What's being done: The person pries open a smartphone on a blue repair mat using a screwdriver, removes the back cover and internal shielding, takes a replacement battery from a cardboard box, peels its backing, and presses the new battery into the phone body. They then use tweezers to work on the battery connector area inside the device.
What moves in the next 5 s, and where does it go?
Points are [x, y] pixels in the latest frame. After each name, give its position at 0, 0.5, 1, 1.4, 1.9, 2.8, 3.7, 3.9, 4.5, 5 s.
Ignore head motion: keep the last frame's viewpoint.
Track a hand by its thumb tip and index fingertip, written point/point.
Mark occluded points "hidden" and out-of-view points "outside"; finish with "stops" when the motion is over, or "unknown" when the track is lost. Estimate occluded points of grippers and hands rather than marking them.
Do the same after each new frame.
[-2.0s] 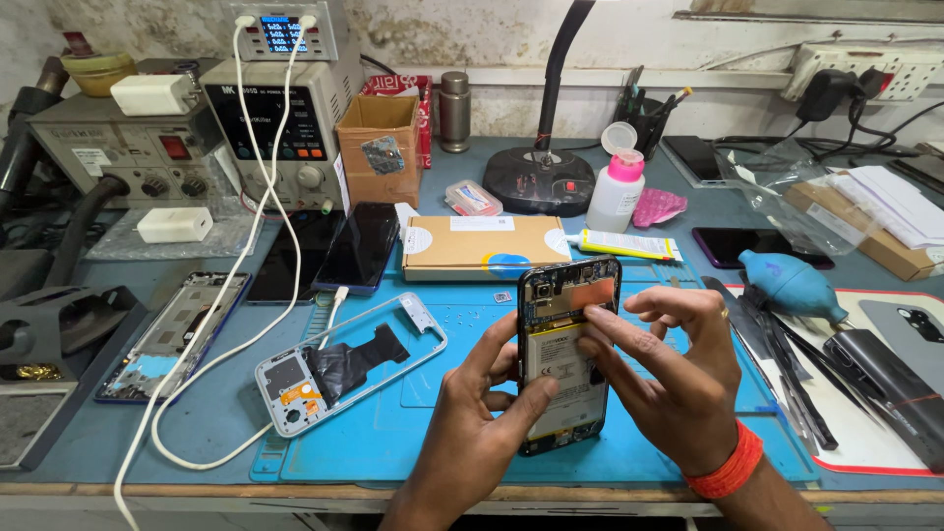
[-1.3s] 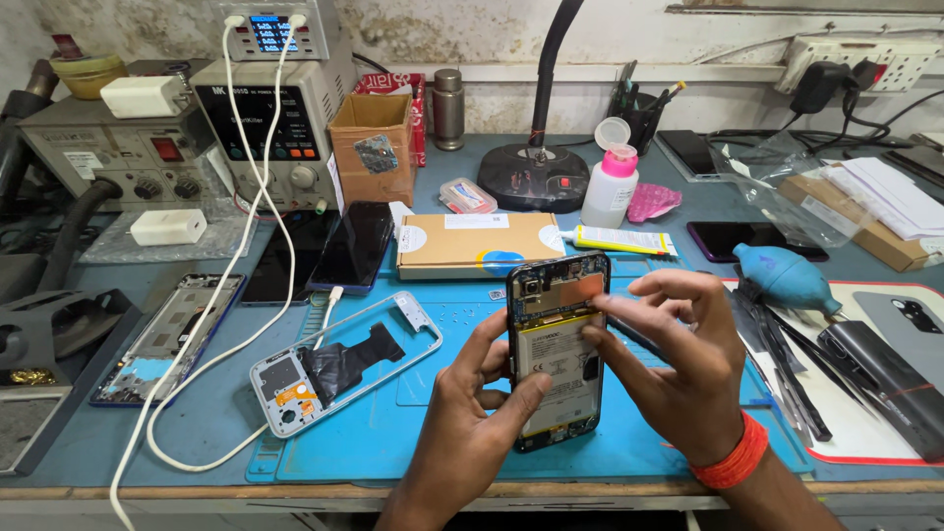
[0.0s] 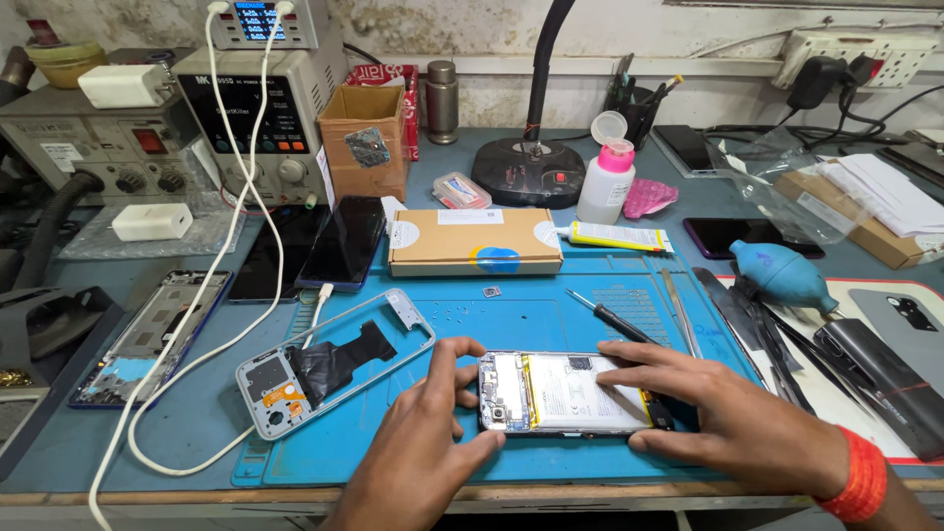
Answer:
black precision screwdriver: [619, 324] [628, 322] [591, 333] [548, 357] [547, 358] [527, 346] [521, 358] [524, 356] [523, 367] [526, 363]
left hand: [506, 436]/[479, 357] [497, 442]/[484, 362] [511, 453]/[498, 357] [512, 451]/[502, 363] [513, 450]/[503, 365] [552, 397]/[509, 304] [549, 423]/[519, 296] [531, 416]/[516, 305] [545, 426]/[526, 308] [525, 434]/[522, 343]
right hand: [643, 430]/[607, 372] [654, 337]/[651, 311] [611, 320]/[620, 261] [560, 363]/[550, 289] [554, 361]/[546, 287] [523, 378]/[509, 293] [520, 391]/[498, 295] [517, 394]/[491, 303] [525, 396]/[500, 304] [534, 384]/[511, 292]

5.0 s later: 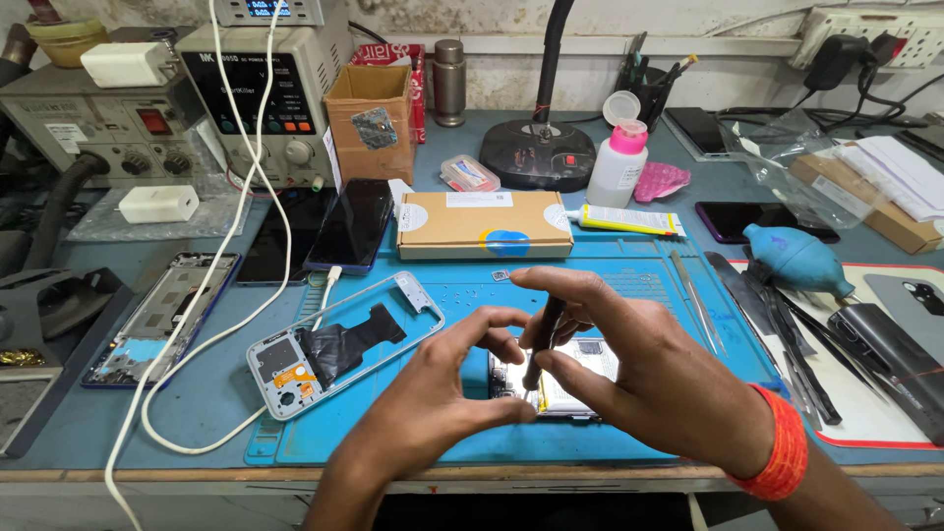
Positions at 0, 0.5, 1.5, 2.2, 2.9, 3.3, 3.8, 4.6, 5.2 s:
opened smartphone with exposed battery: [578, 379] [580, 379] [583, 379] [580, 376] [579, 391] [566, 415] [534, 422] [523, 440] [523, 439]
black precision screwdriver: [541, 344] [550, 332] [675, 297] [678, 320] stops
silver metal tweezers: [693, 301] [693, 301] [693, 301] [693, 301] [693, 301] [693, 301] [725, 260] [701, 417] [706, 404]
left hand: [534, 417]/[530, 327] [522, 431]/[510, 389] [436, 390]/[439, 371] [455, 380]/[457, 352] [594, 487]/[617, 411] [557, 483]/[577, 451] [513, 494]/[516, 475] [481, 524]/[474, 505] [480, 521]/[470, 506]
right hand: [543, 367]/[522, 276] [550, 361]/[539, 261] [671, 305]/[680, 293] [620, 435]/[588, 366] [593, 455]/[595, 331] [667, 302]/[694, 272] [703, 265]/[709, 265] [681, 423]/[674, 403] [688, 417]/[703, 383]

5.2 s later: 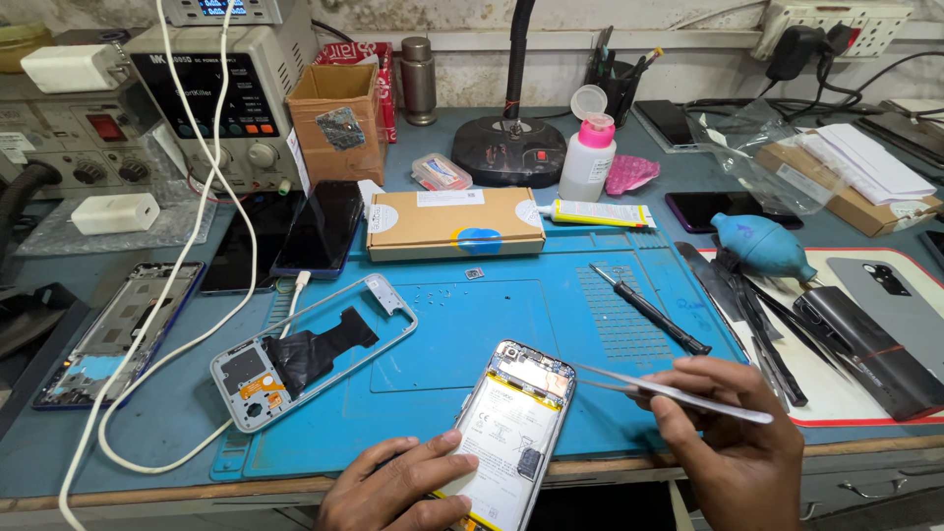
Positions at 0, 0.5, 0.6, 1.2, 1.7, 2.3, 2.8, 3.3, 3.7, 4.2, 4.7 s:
silver metal tweezers: [674, 394] [667, 415] [664, 428] [632, 456] [630, 455] [642, 456] [652, 432] [680, 431] [685, 429] [683, 429] [670, 401]
left hand: [465, 522]/[455, 507] [468, 522]/[457, 506] [467, 521]/[457, 504] [465, 519]/[454, 501] [465, 517]/[455, 499] [462, 511]/[451, 496] [495, 474]/[495, 427] [552, 377]/[559, 375] [556, 371]/[554, 376] [550, 382]/[541, 373] [537, 391]/[534, 380]
right hand: [666, 405]/[679, 371] [650, 421]/[651, 399] [645, 429]/[650, 409] [624, 460]/[627, 445] [620, 461]/[625, 448] [622, 448]/[627, 428] [635, 435]/[641, 402] [642, 436]/[650, 402] [649, 434]/[657, 403] [653, 432]/[668, 412] [655, 408]/[674, 400]

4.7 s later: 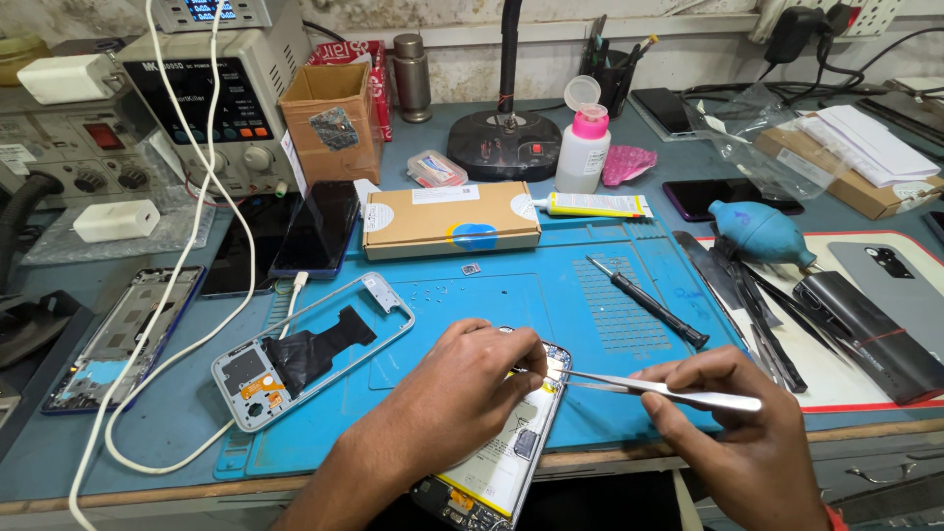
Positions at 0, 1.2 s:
silver metal tweezers: [656, 389] [650, 448]
right hand: [657, 398]/[675, 390] [645, 451]/[668, 443]

